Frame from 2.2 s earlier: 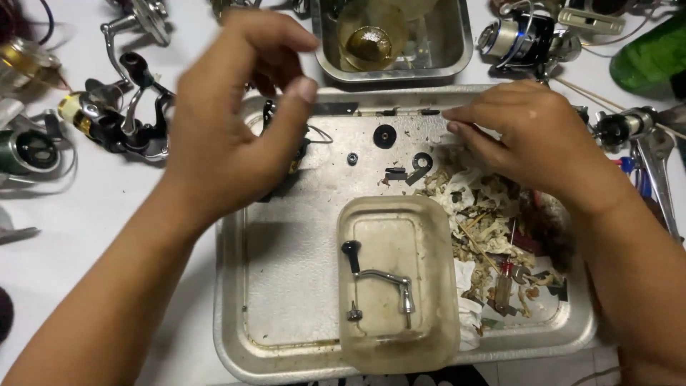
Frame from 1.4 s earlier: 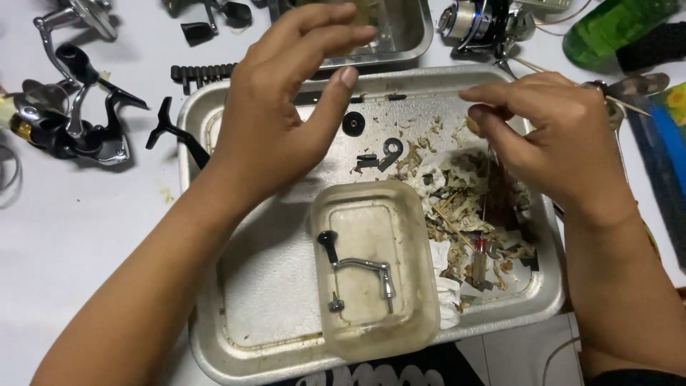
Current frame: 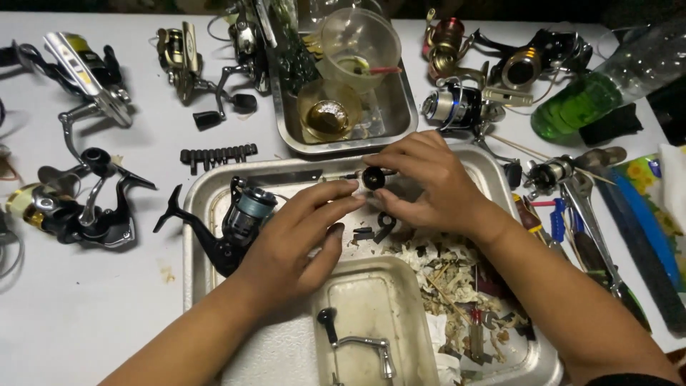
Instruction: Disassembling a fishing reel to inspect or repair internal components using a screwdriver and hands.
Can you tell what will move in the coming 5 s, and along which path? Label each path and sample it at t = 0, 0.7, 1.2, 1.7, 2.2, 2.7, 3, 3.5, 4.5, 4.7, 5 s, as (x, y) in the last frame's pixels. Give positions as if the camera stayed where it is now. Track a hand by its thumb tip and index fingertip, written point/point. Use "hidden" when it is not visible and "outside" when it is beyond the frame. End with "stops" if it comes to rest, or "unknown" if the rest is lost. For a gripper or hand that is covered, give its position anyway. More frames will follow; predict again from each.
black round cap with brass center: (373, 178) (364, 208) (362, 210) (359, 211) (356, 207) (359, 208) (360, 209) (339, 189) (321, 185) (322, 186) (326, 189)
left hand: (340, 233)/(362, 201) (356, 226)/(363, 188) (356, 229)/(355, 203) (350, 233)/(350, 200) (347, 228)/(347, 192) (354, 232)/(360, 191) (356, 232)/(362, 192) (336, 210)/(340, 168) (322, 203)/(321, 166) (321, 205)/(324, 170) (326, 207)/(327, 169)
right hand: (376, 192)/(366, 162) (366, 224)/(379, 182) (364, 229)/(381, 183) (563, 112)/(570, 83) (566, 238)/(567, 226) (542, 234)/(545, 219) (535, 233)/(539, 221) (532, 232)/(537, 223) (345, 226)/(341, 214) (332, 226)/(327, 212) (341, 218)/(346, 210)

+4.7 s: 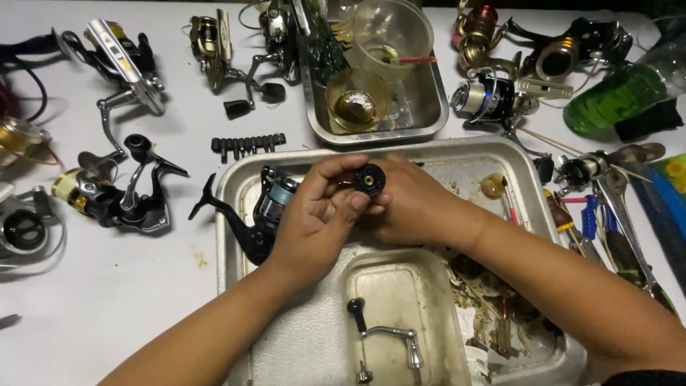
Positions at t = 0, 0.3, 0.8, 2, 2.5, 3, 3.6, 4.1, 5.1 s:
black round cap with brass center: (369, 180) (370, 182) (386, 193) (396, 205) (395, 207) (396, 208) (396, 211) (376, 209) hidden
small black bushing: hidden hidden (442, 169) (432, 184) (424, 195) (423, 192) (427, 180) (417, 189) (459, 169)
left hand: (360, 199)/(362, 163) (365, 201)/(365, 163) (374, 217)/(373, 175) (387, 224)/(384, 185) (393, 232)/(390, 191) (393, 229)/(387, 190) (394, 229)/(398, 193) (374, 221)/(384, 195) (456, 185)/(459, 156)
right hand: (362, 220)/(358, 206) (373, 212)/(378, 205) (443, 184)/(437, 152) (439, 196)/(430, 173) (424, 207)/(420, 183) (430, 204)/(421, 172) (426, 193)/(421, 167) (420, 194)/(412, 180) (454, 180)/(461, 152)

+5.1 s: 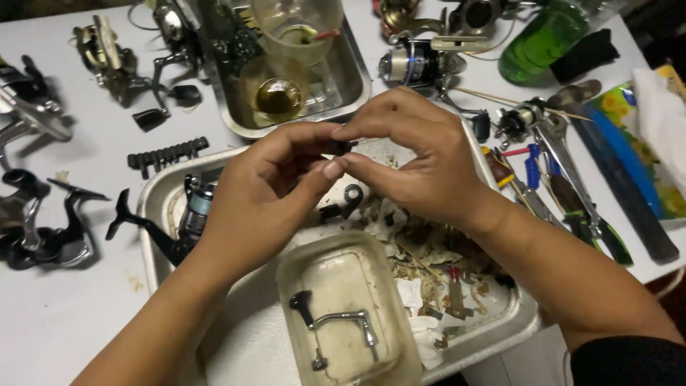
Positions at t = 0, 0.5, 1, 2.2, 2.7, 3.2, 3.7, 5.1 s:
small black bushing: (342, 148) (329, 160) (339, 174) (341, 176) (340, 177) (339, 173) (337, 170) (353, 186)
pink-handled paintbrush: hidden hidden (462, 193) (503, 124) (471, 127) (464, 128) (466, 125) (385, 183)
left hand: (338, 165)/(344, 134) (326, 174)/(323, 154) (338, 191)/(332, 168) (336, 189)/(335, 169) (334, 187)/(334, 171) (334, 185)/(336, 164) (335, 180)/(335, 160) (351, 197)/(352, 184)
right hand: (338, 160)/(339, 130) (376, 159)/(377, 95) (473, 173)/(474, 166) (487, 130)/(484, 109) (459, 133)/(459, 129) (454, 133)/(453, 129) (457, 132)/(457, 128) (360, 197)/(361, 176)

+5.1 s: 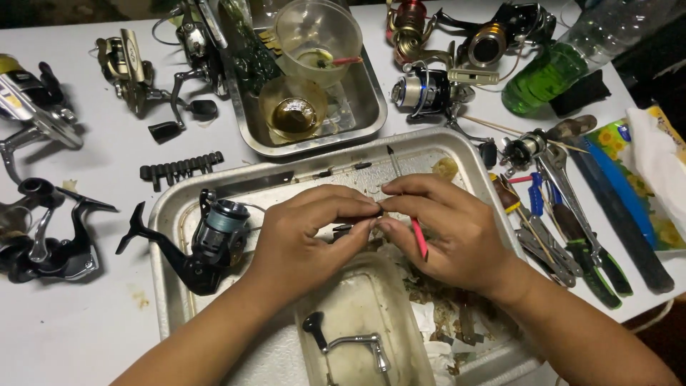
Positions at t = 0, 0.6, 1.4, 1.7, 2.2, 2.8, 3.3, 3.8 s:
small black bushing: (378, 213) (377, 210) (361, 188) (362, 192) stops
pink-handled paintbrush: (412, 212) (425, 205) (491, 184) (481, 187) (455, 193) (462, 196) (455, 201) (462, 196)
left hand: (376, 224)/(377, 211) (372, 221)/(375, 212) (354, 198)/(358, 182) (357, 203)/(362, 189) (360, 210)/(361, 180) (362, 210)/(361, 181) (362, 206)/(362, 182) (363, 206)/(364, 191)
right hand: (385, 225)/(385, 203) (397, 213)/(394, 201) (464, 186)/(469, 176) (472, 189)/(475, 178) (445, 198)/(446, 189) (448, 201)/(450, 193) (443, 206)/(446, 197) (448, 200)/(451, 192)

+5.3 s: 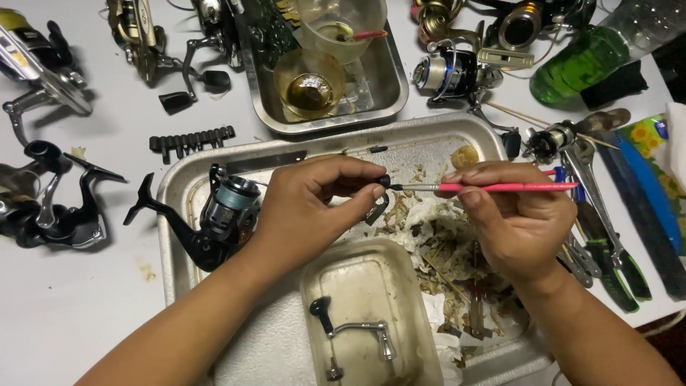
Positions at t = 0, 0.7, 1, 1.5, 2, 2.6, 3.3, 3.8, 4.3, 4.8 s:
pink-handled paintbrush: (485, 188) (487, 183) (489, 190) (485, 197) (487, 188) (481, 179) (501, 171) (492, 178) (487, 181) (483, 183)
left hand: (380, 192)/(384, 172) (382, 187)/(382, 174) (381, 187)/(381, 176) (380, 185)/(380, 182) (378, 186)/(379, 184) (378, 186)/(379, 187) (383, 196)/(384, 181) (381, 195)/(383, 182) (383, 201)/(378, 170) (385, 202)/(372, 154)
right hand: (469, 190)/(474, 178) (472, 187)/(476, 177) (469, 191)/(473, 181) (464, 195)/(471, 187) (467, 192)/(474, 184) (469, 178)/(471, 170) (491, 174)/(493, 164) (478, 180)/(480, 170) (476, 183)/(477, 173) (469, 183)/(467, 176)

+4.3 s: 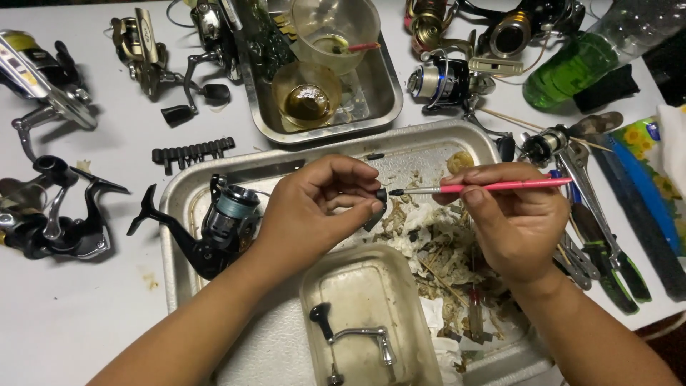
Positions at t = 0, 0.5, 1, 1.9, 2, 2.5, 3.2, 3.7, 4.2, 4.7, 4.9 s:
pink-handled paintbrush: (480, 188) (476, 189) (475, 191) (448, 227) (445, 227) (439, 237) (441, 242) (438, 240) (442, 245) (441, 238) (439, 237)
left hand: (379, 209)/(374, 178) (381, 209)/(367, 163) (381, 209)/(366, 161) (378, 206)/(354, 149) (378, 206)/(354, 149) (374, 201)/(350, 150) (375, 197)/(349, 158) (375, 197)/(349, 162) (376, 196)/(349, 162) (376, 202)/(352, 161) (376, 203)/(352, 157)
right hand: (470, 190)/(470, 180) (462, 190)/(461, 183) (464, 191)/(465, 183) (434, 229)/(437, 226) (432, 232)/(433, 229) (427, 249)/(427, 242) (426, 256)/(427, 248) (424, 255)/(425, 245) (426, 267)/(424, 251) (428, 252)/(430, 241) (424, 250)/(427, 239)

